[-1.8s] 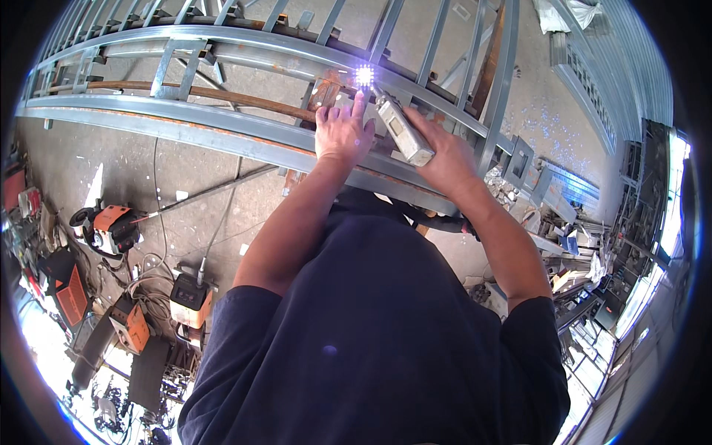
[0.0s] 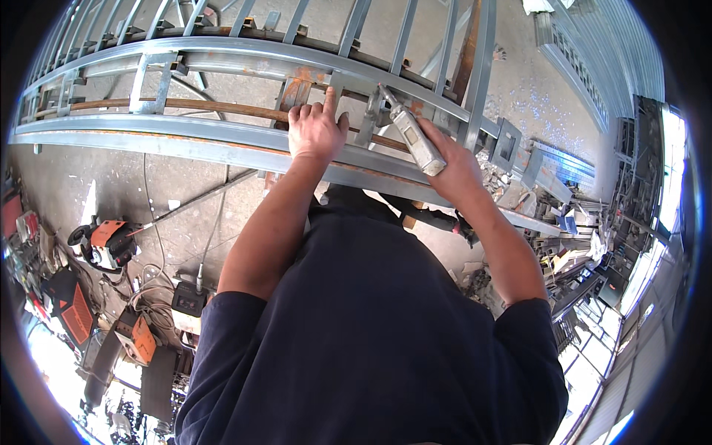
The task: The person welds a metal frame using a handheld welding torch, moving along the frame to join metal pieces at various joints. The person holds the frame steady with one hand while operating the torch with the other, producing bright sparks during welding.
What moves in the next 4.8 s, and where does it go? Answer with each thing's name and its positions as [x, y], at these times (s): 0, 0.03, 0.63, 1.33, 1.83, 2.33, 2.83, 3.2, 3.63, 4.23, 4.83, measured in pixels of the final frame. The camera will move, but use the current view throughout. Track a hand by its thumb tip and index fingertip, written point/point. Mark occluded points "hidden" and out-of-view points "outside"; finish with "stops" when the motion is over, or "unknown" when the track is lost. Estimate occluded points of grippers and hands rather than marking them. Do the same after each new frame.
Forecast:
silver handheld welding torch with red grip and black cable: [417, 141] [417, 141] [421, 141] [448, 146] [417, 116] [403, 108] [402, 108] [403, 109] [406, 110] [444, 122] [442, 130]
left hand: [344, 116]/[329, 88] [344, 116]/[329, 88] [343, 116]/[329, 87] [332, 115]/[314, 88] [251, 114]/[230, 107] [253, 115]/[230, 109] [253, 114]/[232, 109] [253, 114]/[233, 109] [252, 115]/[231, 110] stops
right hand: [427, 163]/[422, 116] [427, 164]/[422, 115] [425, 162]/[424, 115] [444, 170]/[446, 124] [424, 142]/[407, 124] [409, 136]/[386, 118] [408, 137]/[390, 123] [410, 138]/[393, 125] [413, 139]/[400, 129] [452, 151]/[442, 142] [451, 160]/[443, 152]

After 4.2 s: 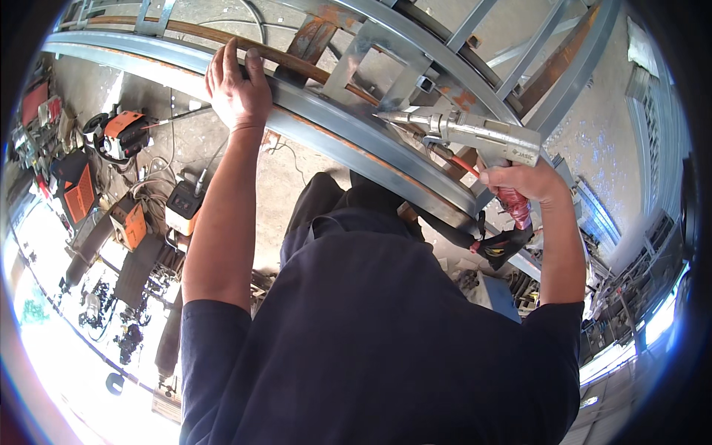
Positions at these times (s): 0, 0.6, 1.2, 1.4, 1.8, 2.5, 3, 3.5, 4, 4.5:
silver handheld welding torch with red grip and black cable: [492, 137] [486, 144] [487, 147] [487, 149] [488, 155] [514, 230] [485, 206] [484, 198] stops
left hand: [256, 50]/[236, 38] [254, 49]/[234, 38] [252, 50]/[233, 37] [251, 51]/[232, 38] [252, 48]/[233, 35] [286, 50]/[279, 26] [452, 136]/[479, 109] [453, 144]/[476, 110] stops
right hand: [484, 178]/[479, 158] [478, 185]/[475, 169] [478, 186]/[471, 159] [478, 187]/[472, 160] [483, 194]/[476, 172] [492, 233]/[497, 227] [466, 205]/[505, 199] [463, 197]/[505, 195] [466, 194]/[509, 194] [462, 197]/[498, 196]

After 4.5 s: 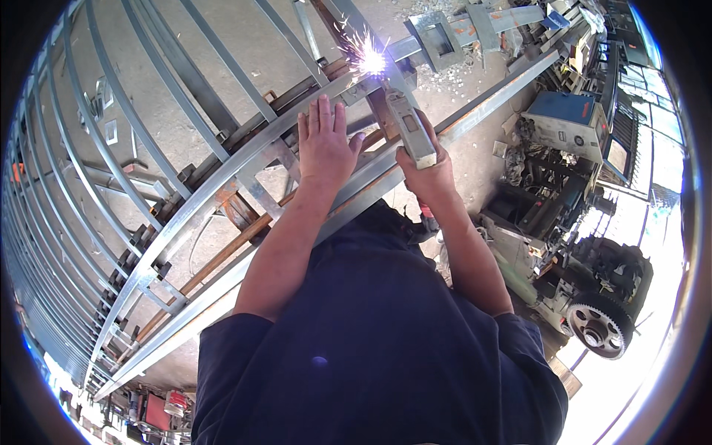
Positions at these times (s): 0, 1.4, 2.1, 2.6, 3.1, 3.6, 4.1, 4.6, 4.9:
silver handheld welding torch with red grip and black cable: [409, 130] [509, 141] [642, 129] [610, 2] outside outside [353, 2] stops
left hand: [358, 133]/[337, 102] [395, 164]/[382, 134] [474, 212]/[461, 169] [425, 212]/[418, 209] [439, 200]/[434, 198] [438, 182]/[436, 181] [443, 173]/[442, 170] stops
right hand: [402, 150]/[415, 112] [471, 165]/[475, 149] [671, 124]/[651, 93] unknown

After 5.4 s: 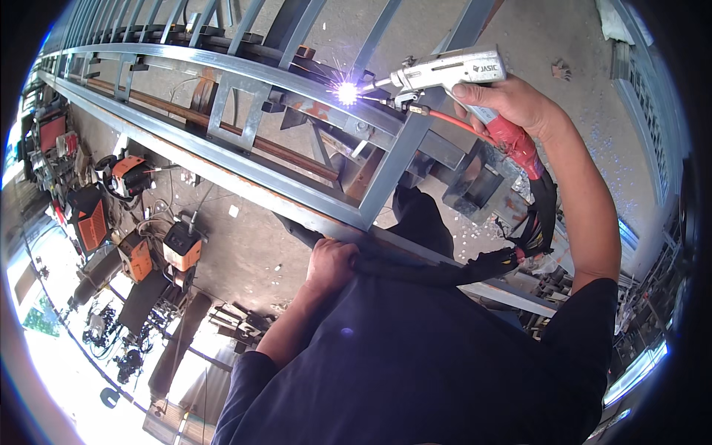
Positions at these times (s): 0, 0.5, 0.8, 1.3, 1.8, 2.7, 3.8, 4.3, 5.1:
silver handheld welding torch with red grip and black cable: [458, 71] [468, 80] [565, 103] [518, 331] [444, 365] [428, 367] [502, 274] [497, 235] [468, 218]
left hand: [351, 259]/[352, 258] [348, 260]/[349, 257] [328, 251]/[331, 238] [319, 236]/[322, 222] [369, 198]/[349, 175] [374, 193]/[356, 171] [348, 231]/[360, 185] stops
right hand: [453, 89]/[446, 92] [467, 94]/[456, 92] [564, 119]/[535, 103] [507, 343]/[503, 308] [425, 369]/[434, 346] [408, 370]/[416, 352] [495, 264]/[486, 261] [492, 222]/[487, 224] [472, 205]/[469, 205]

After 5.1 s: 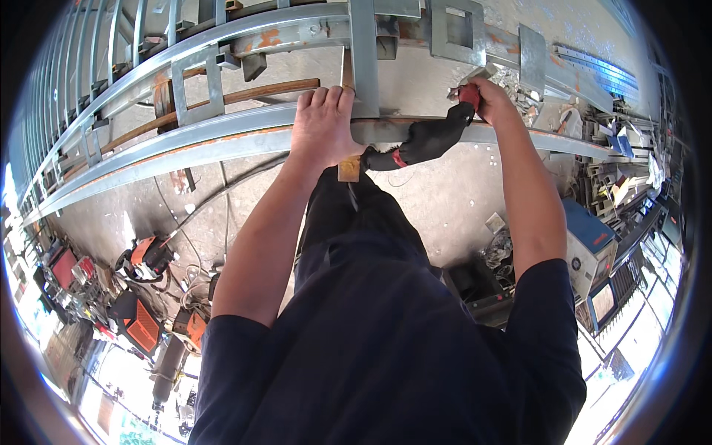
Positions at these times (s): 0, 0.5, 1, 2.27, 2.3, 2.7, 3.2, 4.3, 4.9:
silver handheld welding torch with red grip and black cable: [472, 89] [439, 92] [442, 85] [442, 85] [442, 85] [442, 85] [442, 85] [441, 87] [478, 86]
left hand: [360, 148]/[346, 91] [361, 147]/[346, 90] [362, 141]/[351, 86] [363, 141]/[348, 87] [362, 141]/[348, 88] [364, 139]/[346, 88] [361, 86]/[339, 96] [359, 101]/[342, 96] [448, 177]/[435, 124]
right hand: [468, 76]/[465, 80] [445, 83]/[440, 88] [352, 62]/[366, 81] [361, 100]/[363, 85] [360, 101]/[363, 86] [359, 103]/[365, 90] [362, 110]/[367, 95] [435, 89]/[439, 95] [473, 93]/[470, 100]

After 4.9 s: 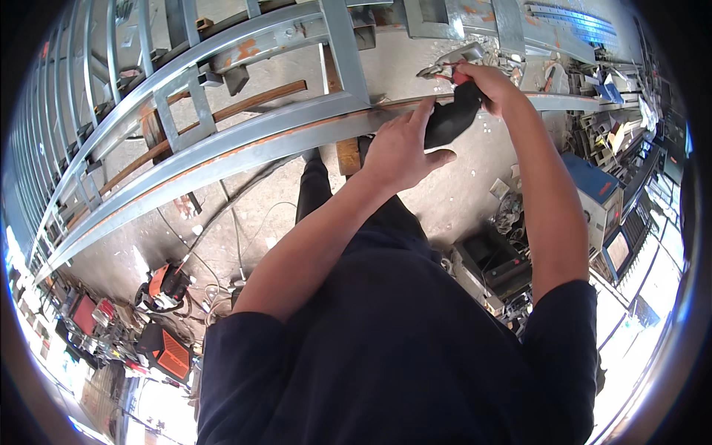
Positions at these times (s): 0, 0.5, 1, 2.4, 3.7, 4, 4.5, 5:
silver handheld welding torch with red grip and black cable: [463, 60] [512, 90] [644, 256] [288, 14] [264, 39] stops
left hand: [449, 154]/[428, 104] [412, 220]/[411, 185] [346, 226]/[346, 214] [348, 201]/[341, 197] [353, 198]/[346, 194] [354, 198]/[347, 193] [350, 190]/[344, 188] [348, 189]/[343, 184]
right hand: [458, 68]/[457, 75] [496, 127]/[507, 114] [624, 294]/[632, 233] [304, 29]/[348, 35] [271, 60]/[315, 58] [273, 62]/[316, 58] [264, 62]/[311, 54] [267, 60]/[311, 58]

